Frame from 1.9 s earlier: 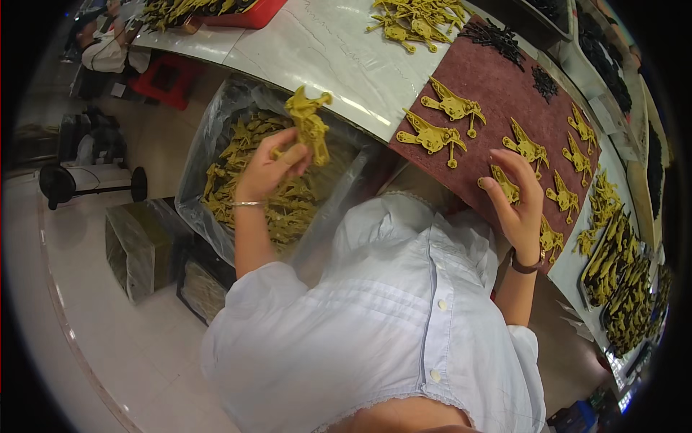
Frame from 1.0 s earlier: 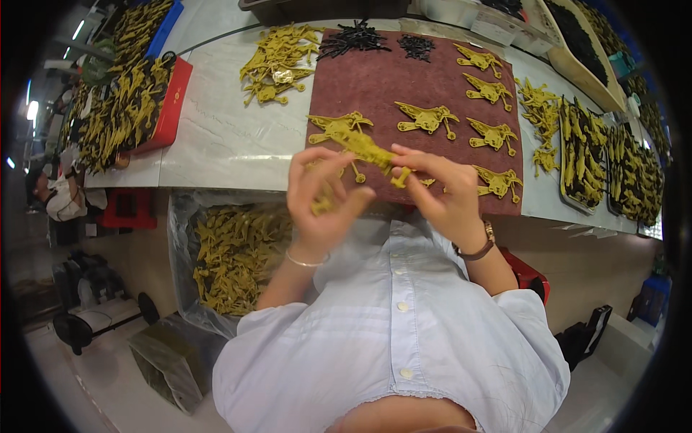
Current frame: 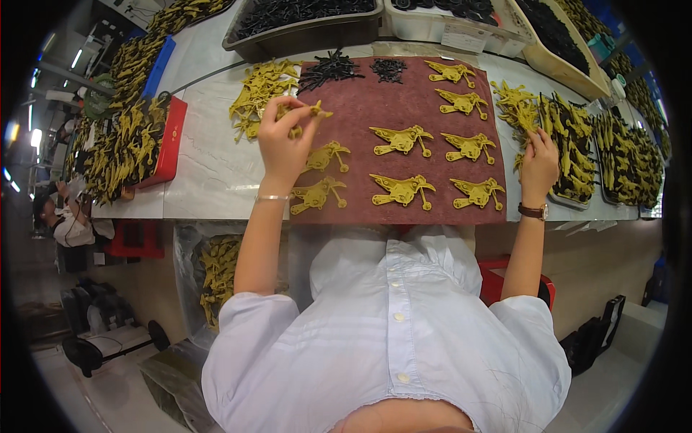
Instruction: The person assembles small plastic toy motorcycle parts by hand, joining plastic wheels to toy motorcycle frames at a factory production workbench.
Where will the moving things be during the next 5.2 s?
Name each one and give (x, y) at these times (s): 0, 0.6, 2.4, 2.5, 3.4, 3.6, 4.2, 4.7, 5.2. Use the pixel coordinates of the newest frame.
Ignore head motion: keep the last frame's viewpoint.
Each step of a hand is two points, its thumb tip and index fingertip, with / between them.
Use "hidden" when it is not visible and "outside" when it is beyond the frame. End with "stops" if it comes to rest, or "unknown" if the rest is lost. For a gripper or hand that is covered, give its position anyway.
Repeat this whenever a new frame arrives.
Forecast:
yellow toy motorcycle frame: (304, 114) (313, 109) (324, 107) stops
yellow toy motorcycle frame: hidden hidden (362, 123) (367, 129) (410, 90) (412, 99) (398, 101) stops
left hand: (317, 116)/(311, 111) (314, 133)/(318, 123) (350, 95)/(352, 67) (352, 101)/(345, 69) (422, 97)/(420, 96) (413, 103)/(413, 101) (346, 109)/(343, 104) (299, 132)/(291, 139) (311, 109)/(306, 104)
right hand: (532, 144)/(531, 132) (433, 123)/(431, 104) (393, 156)/(382, 141) (395, 154)/(385, 142) (534, 134)/(536, 126) (535, 135)/(536, 124) (382, 81)/(376, 61) (349, 74)/(336, 63) (345, 74)/(335, 64)

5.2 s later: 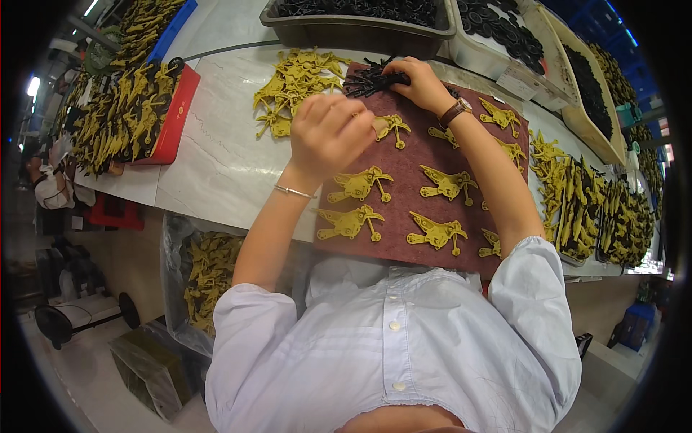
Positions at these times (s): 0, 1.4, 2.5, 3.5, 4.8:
bunch of black plastic handlebars: (385, 79) (411, 94) (416, 108) (405, 100) hidden
left hand: (370, 129)/(372, 124) (386, 108)/(387, 88) (377, 104)/(380, 100) (381, 115)/(380, 106) (365, 140)/(368, 113)
right hand: (394, 86)/(387, 73) (400, 96)/(391, 94) (399, 100)/(391, 96) (394, 113)/(393, 105) (391, 115)/(390, 108)

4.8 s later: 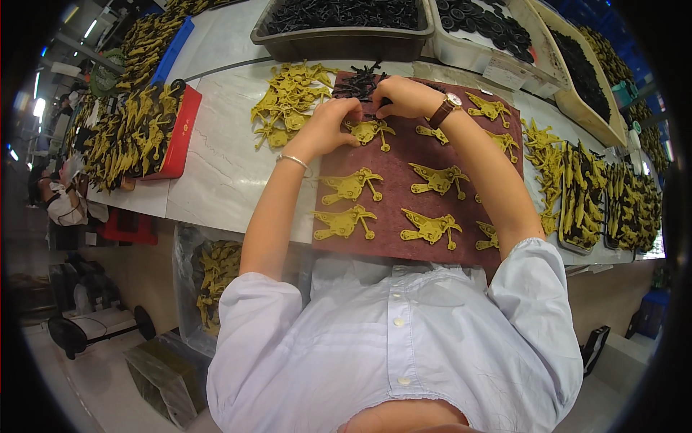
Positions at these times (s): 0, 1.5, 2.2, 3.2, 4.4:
bunch of black plastic handlebars: hidden (404, 152) (399, 160) (401, 168) (392, 146)
left hand: (356, 144)/(356, 118) (337, 195)/(342, 174) (337, 188)/(347, 168) (378, 177)/(378, 166) (359, 152)/(353, 140)
right hand: (379, 118)/(378, 111) (390, 156)/(381, 152) (389, 167)/(391, 162) (391, 135)/(386, 148) (371, 151)/(370, 145)

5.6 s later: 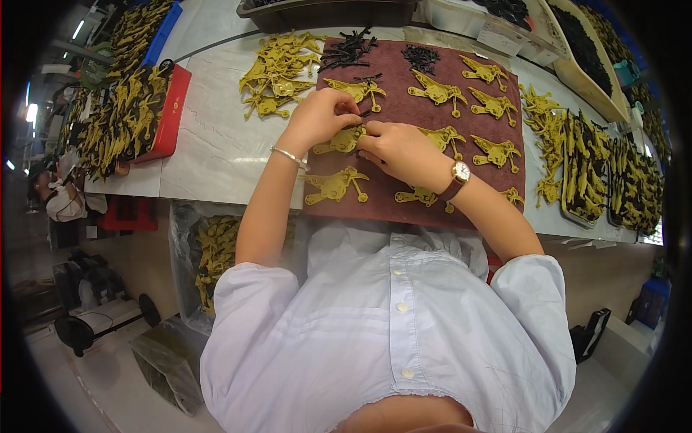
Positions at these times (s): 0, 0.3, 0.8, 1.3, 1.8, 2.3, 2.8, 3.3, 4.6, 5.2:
bunch of black plastic handlebars: hidden hidden hidden hidden hidden hidden (470, 125) (481, 162) (492, 172) (474, 168)
black plastic handlebar: hidden hidden hidden hidden hidden hidden hidden hidden (460, 164) (441, 174)
left hand: (355, 120)/(350, 113) (357, 123)/(355, 117) (359, 126)/(358, 120) (335, 148)/(329, 124) (331, 198)/(331, 176) (331, 195)/(345, 172) (384, 167)/(388, 144) (463, 156)/(471, 139) (437, 179)/(447, 170) (431, 188)/(431, 179)
right hand: (365, 156)/(369, 150) (365, 156)/(364, 150) (362, 164)/(366, 154) (370, 157)/(366, 147) (358, 161)/(359, 158) (353, 160)/(352, 157) (469, 104)/(444, 107) (480, 143)/(458, 135) (490, 148)/(470, 143) (451, 174)/(451, 171)

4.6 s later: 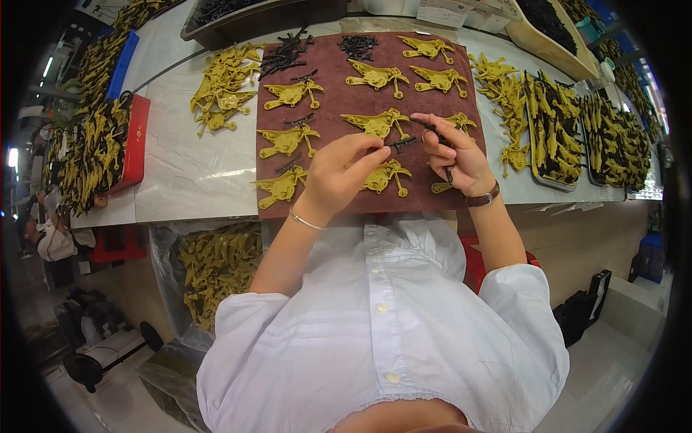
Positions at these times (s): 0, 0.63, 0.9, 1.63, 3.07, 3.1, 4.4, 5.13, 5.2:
bunch of black plastic handlebars: (441, 146) (423, 146) (420, 147) (431, 138) (410, 98) (410, 98) (423, 79) hidden hidden
black plastic handlebar: (399, 143) (387, 158) (391, 161) hidden (391, 157) stops
black plastic handlebar: hidden hidden hidden (409, 148) (392, 109) (392, 109) (386, 107) stops
black plastic handlebar: hidden hidden hidden hidden hidden hidden (398, 35) (385, 61) (385, 61)
left hand: (378, 162)/(385, 151) (380, 173)/(377, 164) (379, 190)/(382, 166) (387, 183)/(401, 153) (375, 140)/(391, 115) (375, 139)/(391, 115) (397, 58)/(393, 53) (366, 92)/(372, 70) (367, 93)/(371, 71)
right hand: (435, 122)/(413, 121) (399, 156)/(400, 153) (400, 156)/(401, 153) (407, 125)/(401, 132) (394, 104)/(394, 100) (394, 101)/(394, 99) (398, 43)/(394, 42) (392, 68)/(393, 64) (392, 70)/(393, 65)

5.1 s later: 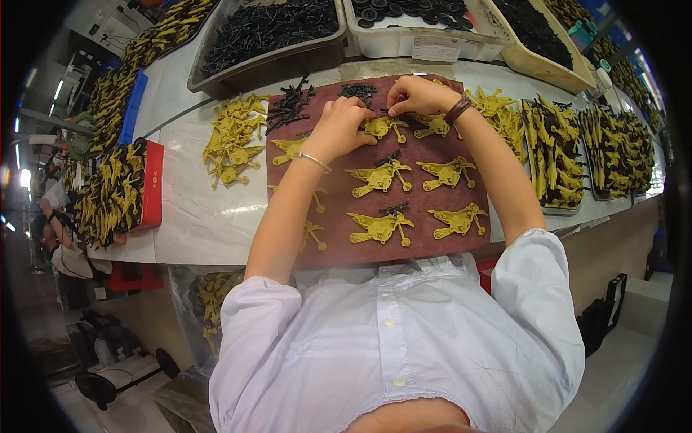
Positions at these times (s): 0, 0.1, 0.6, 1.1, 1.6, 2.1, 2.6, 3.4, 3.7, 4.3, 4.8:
bunch of black plastic handlebars: hidden hidden hidden (435, 100) (440, 104) (462, 100) (463, 89) (463, 77) (453, 123) (473, 171) (477, 173)
black plastic handlebar: hidden hidden hidden hidden (433, 99) (432, 55) (426, 75) (433, 75) stops
left hand: (368, 141)/(372, 119) (369, 142)/(372, 120) (372, 142)/(374, 122) (364, 148)/(362, 126) (421, 105)/(417, 94) (436, 75)/(433, 76) (418, 104)/(418, 88) (389, 83)/(389, 69) (305, 83)/(298, 79) (284, 82)/(287, 74) (284, 98)/(280, 88)
right hand: (392, 115)/(393, 109) (392, 116)/(393, 110) (391, 118)/(388, 110) (408, 66)/(399, 83) (425, 68)/(409, 82) (438, 65)/(431, 63) (433, 79)/(434, 80) (450, 58)/(444, 61) (461, 97)/(448, 96) (477, 139)/(465, 130) (480, 171)/(461, 139)

